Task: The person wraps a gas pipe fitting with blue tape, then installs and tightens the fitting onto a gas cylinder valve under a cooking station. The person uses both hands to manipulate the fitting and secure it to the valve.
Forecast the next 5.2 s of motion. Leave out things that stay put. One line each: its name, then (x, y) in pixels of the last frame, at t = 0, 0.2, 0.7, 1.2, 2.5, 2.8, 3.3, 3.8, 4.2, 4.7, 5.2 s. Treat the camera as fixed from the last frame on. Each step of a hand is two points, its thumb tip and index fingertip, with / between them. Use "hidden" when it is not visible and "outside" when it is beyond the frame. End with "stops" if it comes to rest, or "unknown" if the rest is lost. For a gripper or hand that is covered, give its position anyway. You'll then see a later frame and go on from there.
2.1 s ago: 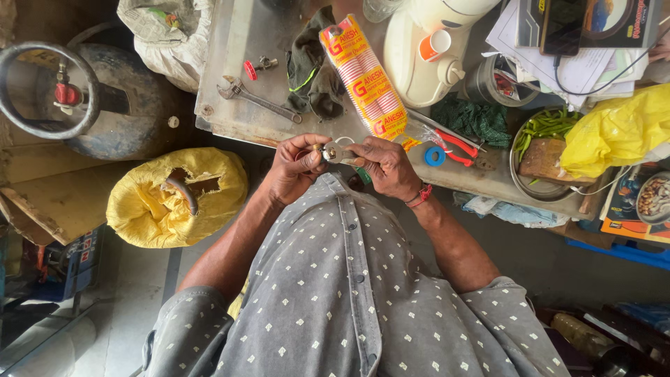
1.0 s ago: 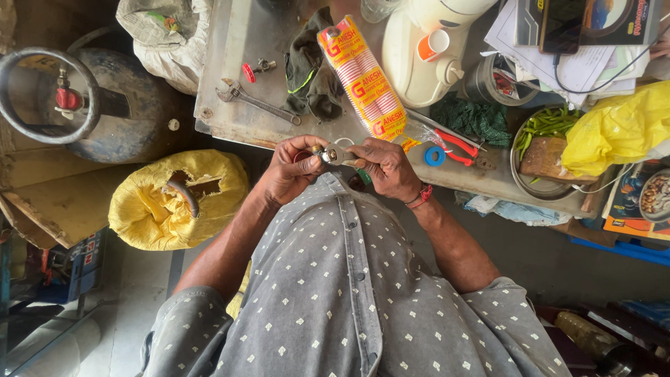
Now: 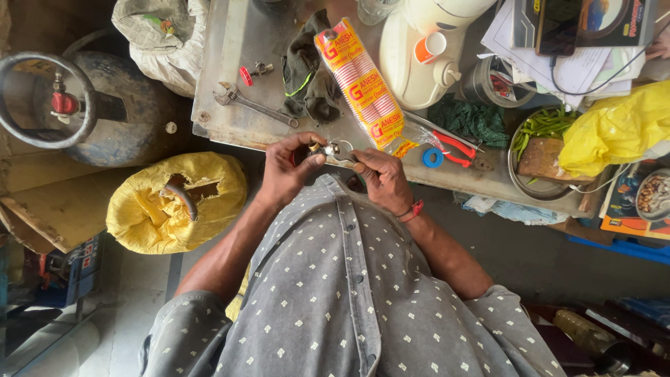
brass valve fitting with red knob: (319, 150) (324, 150) (338, 158) (319, 137) (330, 144) (339, 158) (320, 124) (335, 147) (314, 121) (327, 149) (311, 124)
silver open-ended spanner: (355, 160) (352, 164) (361, 145) (348, 158) (366, 139) (364, 131) (350, 138) (353, 125) (346, 138) (348, 120) (346, 136)
left hand: (327, 159)/(325, 142) (318, 153)/(327, 142) (324, 177)/(342, 154) (320, 143)/(320, 130) (326, 153)/(333, 140) (344, 167)/(344, 151) (322, 134)/(325, 122) (340, 152)/(340, 138) (313, 126)/(316, 112) (327, 156)/(329, 143) (311, 132)/(314, 118)
right hand: (352, 166)/(350, 152) (351, 175)/(344, 154) (384, 142)/(383, 139) (354, 182)/(355, 156) (378, 131)/(369, 126) (352, 68)/(352, 81) (365, 168)/(361, 148) (336, 69)/(333, 87) (362, 164)/(361, 145) (355, 104)/(353, 104) (365, 156)/(362, 141)

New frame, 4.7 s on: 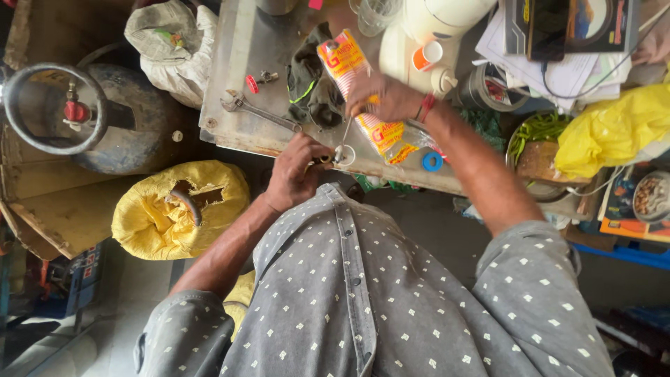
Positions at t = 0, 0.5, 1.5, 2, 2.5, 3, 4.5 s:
brass valve fitting with red knob: (326, 159) (310, 134) (316, 135) (329, 154) (291, 124) (314, 139) (306, 126)
silver open-ended spanner: (347, 130) (344, 146) (349, 144) (338, 125) (325, 140) (335, 113) (333, 114)
left hand: (325, 166)/(328, 153) (309, 142)/(313, 129) (312, 142)/(318, 132) (321, 160)/(331, 146) (293, 128)/(288, 115) (307, 154)/(321, 138) (307, 135)/(307, 116)
right hand: (353, 114)/(351, 115) (362, 166)/(360, 151) (367, 149)/(362, 143) (312, 79)/(319, 102) (339, 159)/(336, 142) (340, 98)/(332, 98) (358, 114)/(353, 112)

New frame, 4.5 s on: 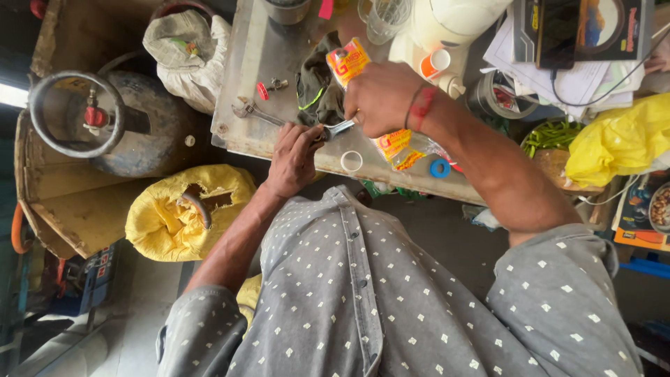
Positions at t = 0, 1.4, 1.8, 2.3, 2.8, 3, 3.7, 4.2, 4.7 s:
brass valve fitting with red knob: (318, 135) (316, 152) (319, 153) (320, 138) (308, 115) (315, 125) (328, 143) (334, 130) (317, 118)
silver open-ended spanner: (347, 125) (347, 143) (350, 145) (349, 156) (352, 158) (357, 149) (361, 143) (355, 158) (359, 158)
left hand: (319, 144)/(321, 126) (310, 153)/(320, 142) (315, 154)/(325, 152) (322, 144)/(319, 127) (306, 119)/(306, 107) (316, 129)/(321, 122) (325, 146)/(333, 138) (336, 135)/(332, 120) (318, 125)/(314, 110)
right hand: (371, 125)/(367, 124) (356, 150)/(338, 135) (357, 150)/(344, 138) (350, 158)/(343, 156) (354, 164)/(343, 166) (363, 155)/(358, 142) (368, 145)/(353, 133) (354, 156)/(346, 152) (360, 166)/(351, 165)

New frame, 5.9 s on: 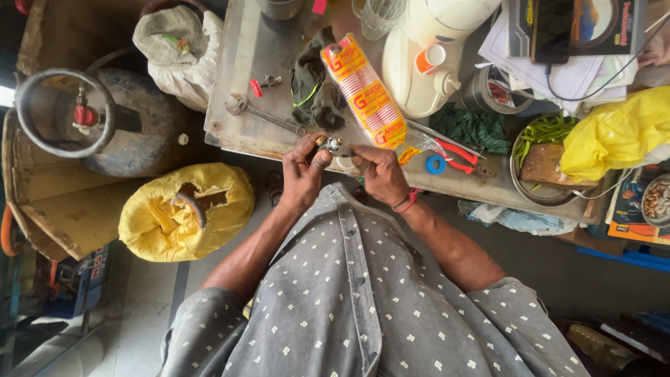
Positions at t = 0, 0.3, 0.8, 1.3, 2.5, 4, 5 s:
brass valve fitting with red knob: (326, 145) (328, 150) (316, 156) (286, 161) (246, 152) (103, 203) (361, 229)
silver open-ended spanner: (355, 155) (359, 156) (373, 154) (326, 172) (333, 108) (351, 117) (351, 117)
left hand: (332, 152)/(327, 138) (330, 156)/(329, 146) (314, 162)/(318, 150) (291, 165)/(290, 155) (245, 159)/(235, 144) (93, 210)/(96, 197) (310, 176)/(310, 174)
right hand: (351, 157)/(348, 147) (357, 160)/(357, 151) (336, 166)/(338, 143) (301, 159)/(291, 152) (322, 107)/(315, 106) (103, 190)/(107, 196) (368, 229)/(366, 220)

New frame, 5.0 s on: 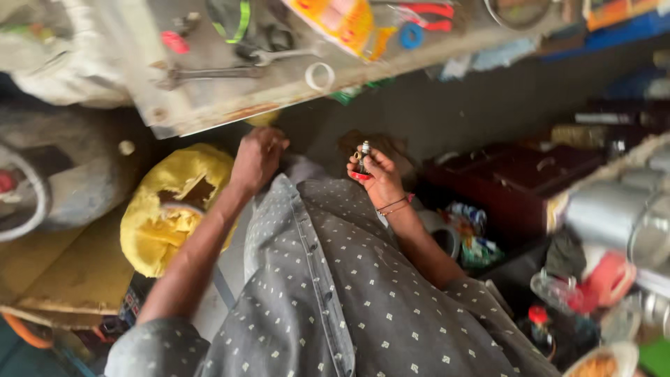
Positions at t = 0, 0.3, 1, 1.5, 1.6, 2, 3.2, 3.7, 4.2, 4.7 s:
brass valve fitting with red knob: (362, 161) (425, 137) (488, 41) (469, 16) (471, 7) (459, 11) (451, 13) (451, 12) (455, 8) (455, 1)
blue spool of thread tape: (411, 36) (411, 36) (416, 54) (432, 49) (432, 47) (426, 37) (421, 39) (423, 39) (416, 45) (424, 45)
left hand: (284, 140)/(282, 137) (392, 106)/(391, 104) (448, 43)/(444, 18) (472, 28)/(466, 1) (472, 27)/(465, 3) (470, 23)/(460, 4) (473, 15)/outside (474, 15)/outside (467, 23)/outside (478, 27)/outside
right hand: (369, 158)/(362, 151) (432, 135)/(427, 129) (496, 35)/(488, 29) (477, 13)/(469, 2) (478, 7)/outside (465, 10)/outside (459, 8)/outside (459, 9)/(446, 0) (463, 2)/outside (458, 1)/outside

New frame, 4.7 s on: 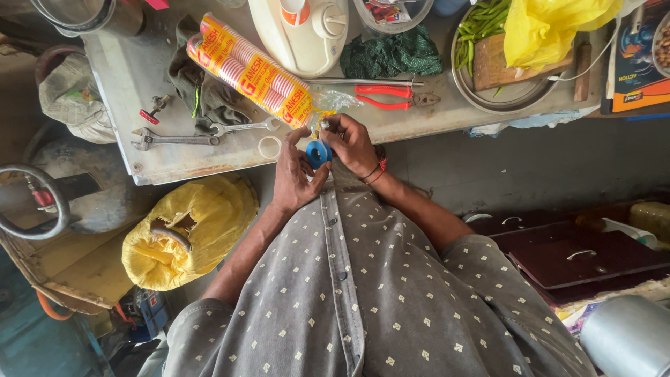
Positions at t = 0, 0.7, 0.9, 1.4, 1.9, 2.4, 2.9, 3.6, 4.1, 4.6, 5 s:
brass valve fitting with red knob: (326, 131) (324, 132) (326, 130) (319, 139) (307, 143) (309, 140) (304, 138) (309, 140) (313, 137) (304, 135) (304, 134)
blue spool of thread tape: (317, 154) (315, 154) (311, 150) (291, 135) (285, 114) (286, 107) (283, 105) (279, 104) (271, 96) (278, 97) (278, 97)
left hand: (327, 166)/(304, 129) (325, 164)/(299, 127) (319, 161)/(303, 131) (303, 148)/(290, 124) (288, 124)/(279, 104) (292, 122)/(275, 91) (274, 109)/(267, 75) (274, 106)/(274, 82) (264, 93)/(264, 68) (266, 100)/(269, 71) (267, 100)/(269, 72)
right hand: (324, 134)/(323, 125) (318, 134)/(319, 126) (320, 129)/(319, 122) (314, 133)/(311, 128) (308, 143)/(308, 125) (308, 137)/(326, 110) (304, 138)/(326, 110) (314, 139)/(327, 110) (319, 137)/(334, 108) (308, 136)/(301, 118) (308, 133)/(304, 118)

